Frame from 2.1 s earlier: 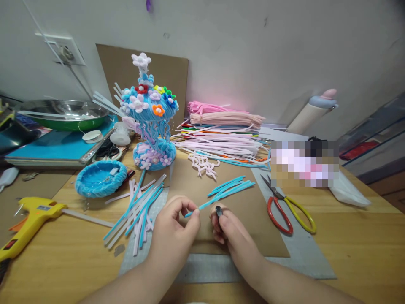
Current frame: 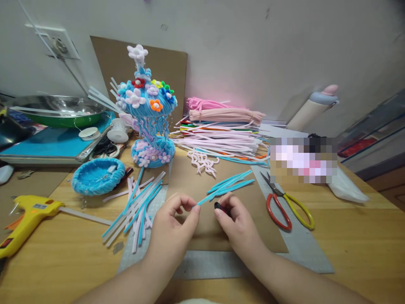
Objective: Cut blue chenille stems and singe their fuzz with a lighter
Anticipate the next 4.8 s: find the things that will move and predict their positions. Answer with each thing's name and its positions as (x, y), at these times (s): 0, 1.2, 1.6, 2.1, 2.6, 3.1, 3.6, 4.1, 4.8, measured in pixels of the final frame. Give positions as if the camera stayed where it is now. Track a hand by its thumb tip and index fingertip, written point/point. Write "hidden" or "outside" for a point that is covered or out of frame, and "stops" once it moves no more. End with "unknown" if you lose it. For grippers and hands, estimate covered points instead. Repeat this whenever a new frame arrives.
black and magenta lighter: (221, 210) (221, 208) (220, 209) (221, 209) (221, 209) (222, 208) (221, 208) (222, 205) (256, 190)
left hand: (196, 206)/(196, 211) (197, 208)/(197, 212) (197, 207)/(198, 212) (199, 205)/(198, 212) (200, 203)/(199, 212) (200, 203)/(199, 213) (200, 204)/(199, 213) (200, 204)/(199, 213) (194, 199)/(194, 200)
right hand: (215, 209)/(219, 210) (216, 208)/(219, 210) (215, 208)/(219, 210) (216, 209)/(219, 210) (216, 208)/(218, 210) (216, 207)/(221, 210) (216, 208)/(219, 211) (219, 204)/(223, 209) (263, 171)/(251, 177)

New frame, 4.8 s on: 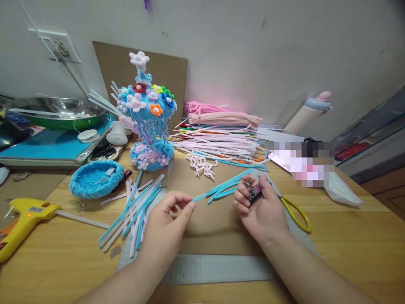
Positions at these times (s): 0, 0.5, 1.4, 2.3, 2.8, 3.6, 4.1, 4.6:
black and magenta lighter: (254, 193) (255, 188) (219, 212) (220, 205) stops
left hand: (193, 202)/(193, 204) (191, 199)/(191, 202) (195, 201)/(192, 207) (197, 203)/(194, 212) (196, 204)/(195, 215) (200, 205)/(197, 215) (201, 207)/(196, 214) (203, 208)/(196, 212)
right hand: (260, 174)/(248, 181) (239, 184)/(240, 184) (218, 202)/(214, 216) (216, 204)/(217, 214) (215, 206)/(215, 214) (215, 205)/(216, 215) (218, 200)/(220, 214) (218, 204)/(220, 215)

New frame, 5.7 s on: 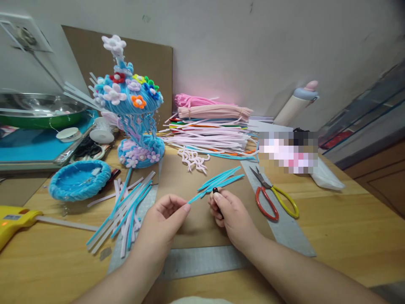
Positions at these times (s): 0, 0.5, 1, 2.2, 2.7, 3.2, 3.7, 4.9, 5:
black and magenta lighter: (217, 200) (223, 198) (228, 194) (228, 194) (230, 194) (225, 197) (225, 196) (218, 194) (217, 194)
right hand: (212, 194)/(213, 205) (217, 188)/(217, 199) (224, 183)/(221, 194) (225, 183)/(223, 194) (227, 182)/(225, 193) (220, 187)/(221, 199) (220, 188)/(221, 199) (213, 193)/(215, 203) (213, 193)/(215, 204)

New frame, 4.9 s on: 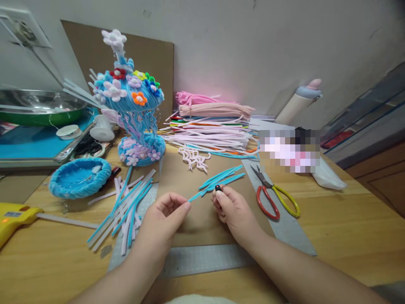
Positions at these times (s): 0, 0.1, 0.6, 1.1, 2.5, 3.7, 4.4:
black and magenta lighter: (219, 193) (218, 193) (216, 194) (215, 195) (207, 206) (209, 198) (222, 197)
left hand: (191, 202)/(187, 206) (191, 202)/(186, 206) (192, 203)/(187, 207) (191, 202)/(187, 207) (181, 194)/(180, 202) (184, 195)/(183, 201) (190, 198)/(186, 209)
right hand: (214, 191)/(215, 202) (214, 192)/(215, 202) (212, 193)/(215, 204) (211, 194)/(214, 205) (202, 206)/(205, 216) (205, 198)/(207, 200) (212, 200)/(219, 197)

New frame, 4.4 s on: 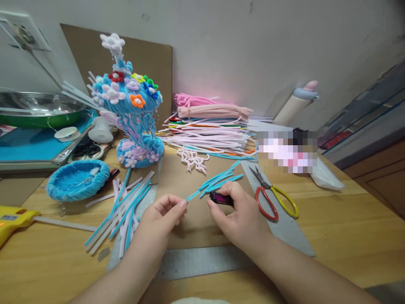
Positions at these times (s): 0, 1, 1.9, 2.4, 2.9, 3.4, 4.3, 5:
left hand: (188, 200)/(184, 211) (189, 201)/(186, 211) (189, 201)/(185, 214) (189, 201)/(186, 214) (190, 202)/(186, 214) (189, 201)/(185, 213) (196, 209)/(201, 217) (191, 202)/(194, 212)
right hand: (211, 201)/(217, 198) (210, 203)/(216, 202) (211, 201)/(217, 200) (210, 202)/(216, 201) (210, 202)/(217, 202) (207, 203)/(215, 201) (201, 206)/(200, 208) (214, 193)/(215, 197)

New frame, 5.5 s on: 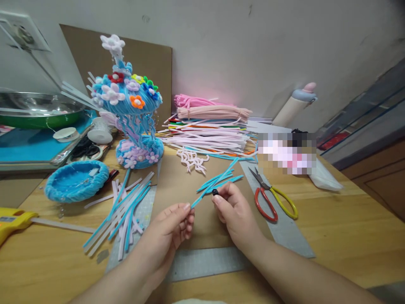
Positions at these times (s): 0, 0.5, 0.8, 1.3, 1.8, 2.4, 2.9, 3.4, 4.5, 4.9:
black and magenta lighter: (216, 195) (215, 196) (215, 196) (220, 191) (218, 193) (223, 188) stops
right hand: (214, 195)/(218, 197) (212, 198)/(216, 199) (212, 197)/(216, 199) (217, 192)/(222, 196) (215, 194)/(220, 198) (219, 189)/(225, 193) (219, 189)/(225, 193) (223, 184)/(228, 189) (221, 187)/(226, 190) (221, 185)/(226, 193)

